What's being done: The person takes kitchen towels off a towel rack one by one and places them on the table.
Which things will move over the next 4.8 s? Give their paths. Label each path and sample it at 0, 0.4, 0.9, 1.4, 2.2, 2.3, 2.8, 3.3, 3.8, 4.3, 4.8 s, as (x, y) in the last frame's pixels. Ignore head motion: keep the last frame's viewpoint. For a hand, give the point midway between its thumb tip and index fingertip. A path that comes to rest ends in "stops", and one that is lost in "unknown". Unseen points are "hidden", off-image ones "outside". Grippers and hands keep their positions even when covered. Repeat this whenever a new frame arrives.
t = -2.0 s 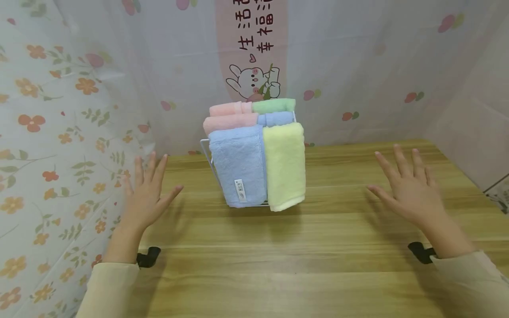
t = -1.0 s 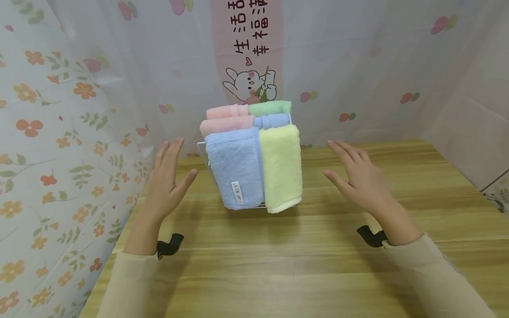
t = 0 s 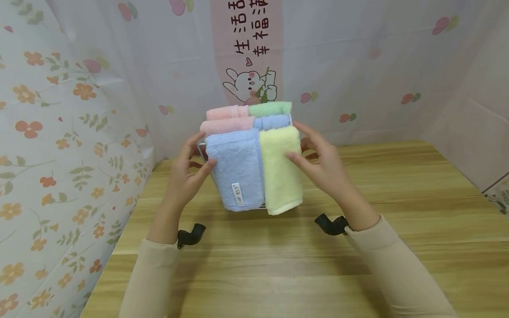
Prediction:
yellow towel: (282, 169) (282, 169) (282, 169) (284, 170) (287, 161) (287, 160) (285, 152) (288, 144) (298, 130) (312, 112) (349, 92)
right hand: (293, 139) (286, 137) (286, 138) (287, 136) (292, 124) (293, 123) (299, 119) (307, 111) (327, 95) (351, 82) (398, 69)

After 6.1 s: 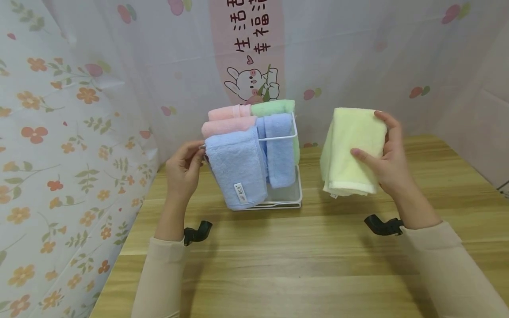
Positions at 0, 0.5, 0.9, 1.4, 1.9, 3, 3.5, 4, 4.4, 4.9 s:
yellow towel: (353, 151) (336, 166) (326, 167) (321, 169) (324, 172) stops
right hand: (367, 131) (339, 143) (329, 143) (323, 146) (328, 152) (329, 162) (340, 156) (338, 154) (319, 160) (282, 157)

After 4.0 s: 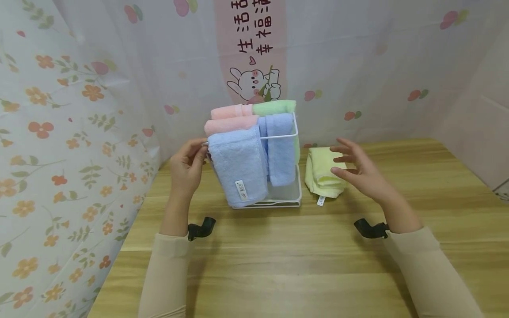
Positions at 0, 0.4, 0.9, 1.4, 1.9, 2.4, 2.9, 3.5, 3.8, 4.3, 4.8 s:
blue towel with white label: (239, 167) (239, 167) (239, 167) (239, 167) (237, 168) (235, 170) (238, 168) (241, 164) (247, 161) (252, 160) (259, 155)
right hand: (337, 153) (319, 159) (283, 155) (260, 152) (252, 142) (238, 140) (240, 144) (245, 142) (250, 141) (256, 141) (265, 132)

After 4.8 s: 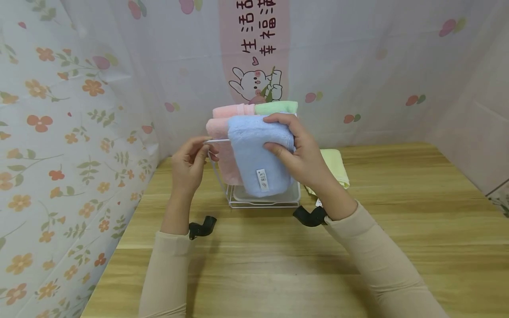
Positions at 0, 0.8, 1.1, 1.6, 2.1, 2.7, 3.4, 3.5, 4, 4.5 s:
blue towel with white label: (261, 155) (279, 138) (289, 130) (306, 120) (336, 102) (363, 106) (387, 135) (388, 141) (381, 162) (374, 173)
right hand: (268, 132) (295, 115) (308, 113) (330, 106) (364, 93) (391, 95) (407, 118) (407, 123) (392, 143) (378, 152)

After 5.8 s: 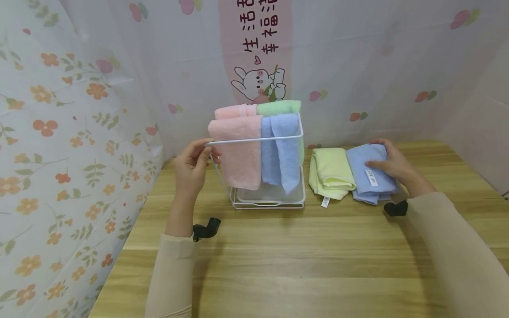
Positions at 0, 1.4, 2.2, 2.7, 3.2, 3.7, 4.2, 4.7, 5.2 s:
blue towel with white label: (371, 172) (373, 175) (361, 196) stops
right hand: (372, 151) (374, 162) (358, 141) (334, 125) (307, 116) (287, 121) (288, 124) (289, 121) (288, 117)

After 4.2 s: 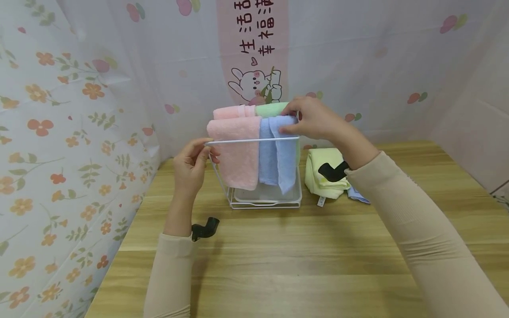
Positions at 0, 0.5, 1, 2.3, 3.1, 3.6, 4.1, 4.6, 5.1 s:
plain blue towel: (278, 152) (280, 149) (282, 145) (281, 133) (278, 125) (280, 119) (287, 109) (300, 89) (315, 82)
right hand: (284, 124) (285, 121) (284, 117) (293, 101) (293, 93) (298, 89) (313, 82) (337, 67) (359, 64)

